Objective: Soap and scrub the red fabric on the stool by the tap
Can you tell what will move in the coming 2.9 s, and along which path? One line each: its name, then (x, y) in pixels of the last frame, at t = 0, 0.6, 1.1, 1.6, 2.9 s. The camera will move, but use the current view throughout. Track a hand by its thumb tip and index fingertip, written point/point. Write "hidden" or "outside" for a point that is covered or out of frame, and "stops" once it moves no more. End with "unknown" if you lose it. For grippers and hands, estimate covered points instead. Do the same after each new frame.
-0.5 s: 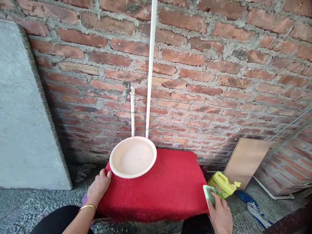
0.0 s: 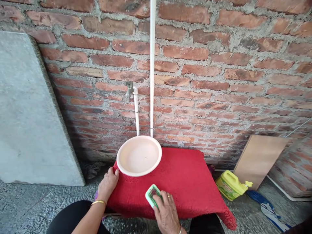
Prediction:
green and white scrub brush: (154, 196) (212, 192) (140, 195) (207, 183) (200, 181)
right hand: (158, 205)/(154, 196) (208, 195)/(210, 188) (145, 202)/(140, 194) (206, 185)/(206, 181) (200, 182)/(200, 178)

